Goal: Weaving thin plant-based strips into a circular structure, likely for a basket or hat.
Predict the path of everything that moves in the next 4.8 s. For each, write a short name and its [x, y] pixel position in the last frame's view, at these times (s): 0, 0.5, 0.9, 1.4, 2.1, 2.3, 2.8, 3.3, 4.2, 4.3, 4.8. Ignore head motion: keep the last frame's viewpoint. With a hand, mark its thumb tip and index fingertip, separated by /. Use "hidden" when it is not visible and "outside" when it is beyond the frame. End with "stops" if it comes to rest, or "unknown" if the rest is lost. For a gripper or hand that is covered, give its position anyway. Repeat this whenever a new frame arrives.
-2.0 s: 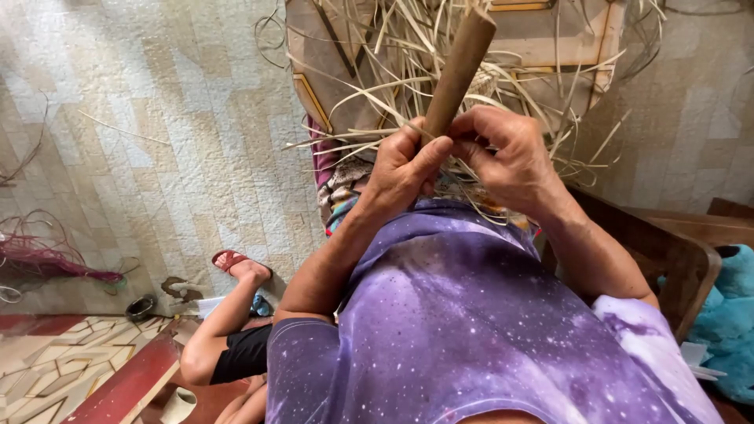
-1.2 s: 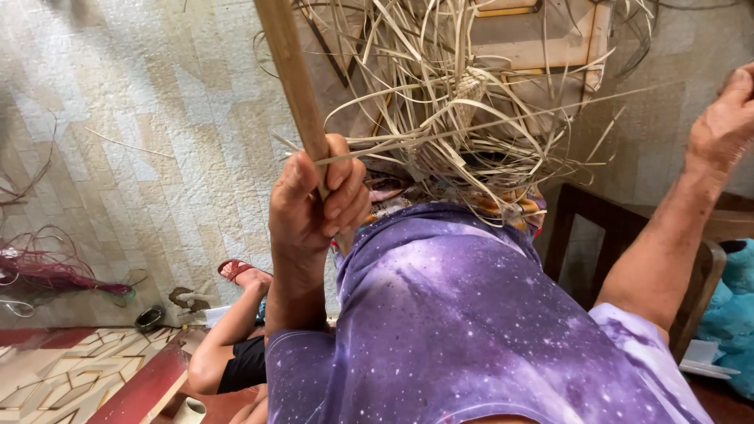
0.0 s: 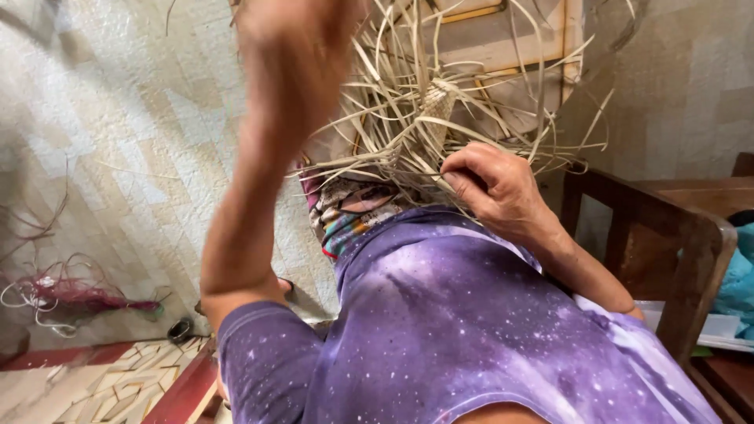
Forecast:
partly woven straw piece with loose strips: [429, 122] [429, 122] [417, 124] [411, 129] [408, 132] [403, 138] [398, 144] [406, 137] stops
single thin straw strip: [437, 178] [423, 106] [413, 104] [405, 111] hidden hidden hidden hidden hidden hidden hidden
right hand: [445, 180]/[440, 176] [447, 118]/[448, 122] [443, 104]/[446, 105] [430, 101]/[433, 100] [438, 101]/[444, 91] [415, 141]/[413, 139] [396, 119]/[381, 117] [425, 111]/[415, 105] [416, 139]/[414, 135] [418, 139]/[418, 139] [434, 136]/[439, 140]

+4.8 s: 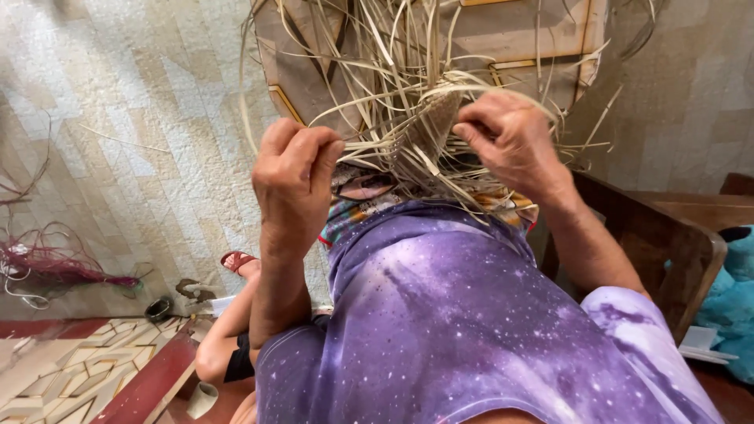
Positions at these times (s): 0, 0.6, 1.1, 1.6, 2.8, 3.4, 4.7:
partly woven straw piece with loose strips: [429, 125] [419, 127] [435, 128] [434, 128] [419, 133] [415, 132] [424, 123]
left hand: [339, 140]/[336, 143] [363, 143]/[350, 158] [425, 137]/[411, 156] [419, 121]/[408, 140] [402, 123]/[392, 119] [395, 126]/[396, 123] [395, 129]/[391, 129]
right hand: [460, 126]/[466, 131] [428, 117]/[427, 112] [446, 113]/[447, 106] [443, 111]/[445, 105] [419, 117]/[417, 109] [422, 114]/[418, 107] [436, 97]/[447, 74]

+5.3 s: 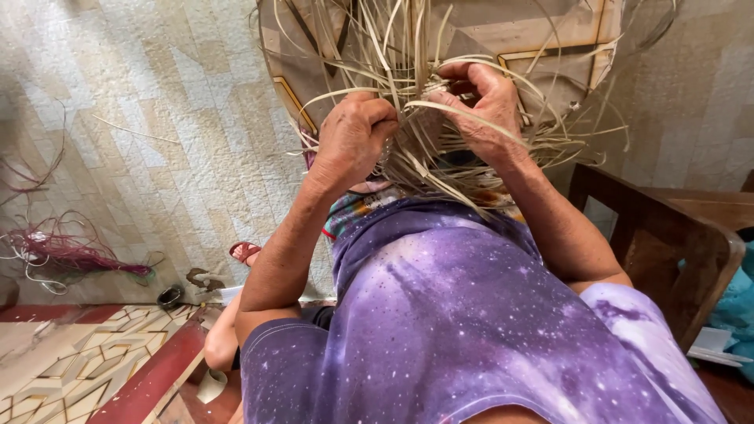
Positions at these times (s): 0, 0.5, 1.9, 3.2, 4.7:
left hand: [392, 128]/[395, 125] [389, 125]/[395, 120] [409, 128]/[411, 124] [408, 124]/[410, 121] [417, 124]/[420, 120]
right hand: [432, 97]/[439, 72] [431, 102]/[447, 70] [416, 111]/[412, 107] [422, 130]/[424, 133] [445, 132]/[429, 119]

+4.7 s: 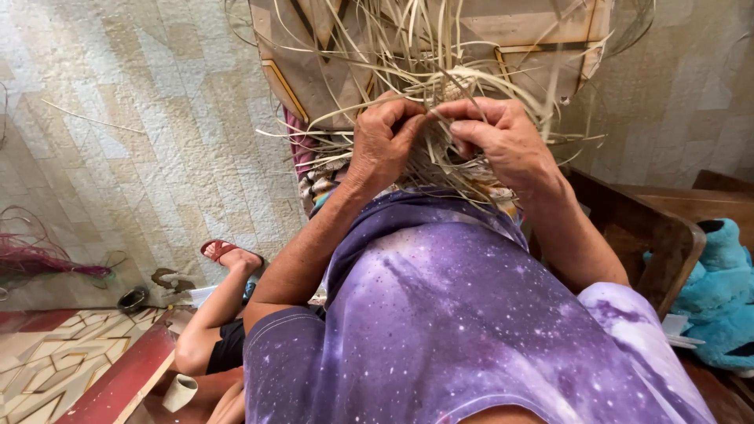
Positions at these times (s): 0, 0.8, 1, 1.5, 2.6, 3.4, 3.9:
right hand: [454, 129]/[438, 114] [436, 119]/[437, 113] [436, 141]/[434, 129] [460, 131]/[455, 117] [457, 118]/[451, 95] [446, 142]/[445, 136] [457, 137]/[457, 137]

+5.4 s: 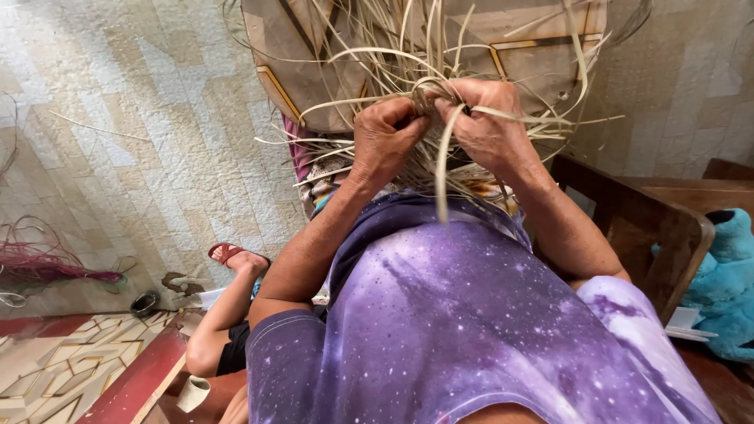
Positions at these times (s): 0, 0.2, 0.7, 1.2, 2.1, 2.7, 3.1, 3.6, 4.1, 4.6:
partly woven straw piece with loose strips: [434, 130] [433, 130] [430, 128] [426, 108] [441, 111] [432, 116] [430, 120] [427, 121] [431, 120] [439, 108]
left hand: [433, 121]/[427, 122] [431, 117]/[435, 105] [422, 112]/[427, 114] [421, 95]/[417, 104] [439, 109]/[413, 92] outside outside [399, 125]/[401, 121] [406, 123]/[408, 121] [436, 123]/[424, 130]
right hand: [440, 105]/[430, 96] [432, 106]/[430, 102] [439, 122]/[447, 125] [492, 157]/[517, 94] [443, 165]/[452, 162] [451, 165]/[453, 171] [445, 167]/[452, 171] [436, 166]/[441, 168] [440, 167]/[442, 167] [439, 145]/[441, 151]

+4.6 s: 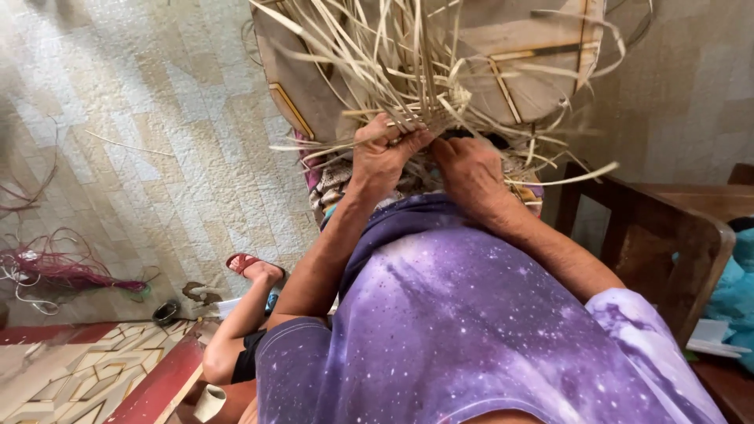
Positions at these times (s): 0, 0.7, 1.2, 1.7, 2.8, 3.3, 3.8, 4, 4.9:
partly woven straw piece with loose strips: [436, 120] [422, 123] [422, 132] [429, 133] [436, 118] [432, 117] [432, 119] [430, 120] [426, 143]
left hand: [432, 134]/[421, 140] [424, 118]/[414, 112] [429, 120]/[416, 121] [420, 108]/[421, 113] [414, 122]/[401, 118] [408, 132]/[410, 131] [408, 135]/[412, 127] [405, 133]/[412, 124] [418, 137]/[422, 133]
right hand: [438, 155]/[441, 160] [420, 123]/[411, 102] [423, 120]/[416, 110] [424, 119]/[421, 117] [455, 97]/[472, 78] [446, 100]/[466, 69] [447, 103]/[467, 67] [444, 103]/[469, 65] [419, 125]/[414, 117]

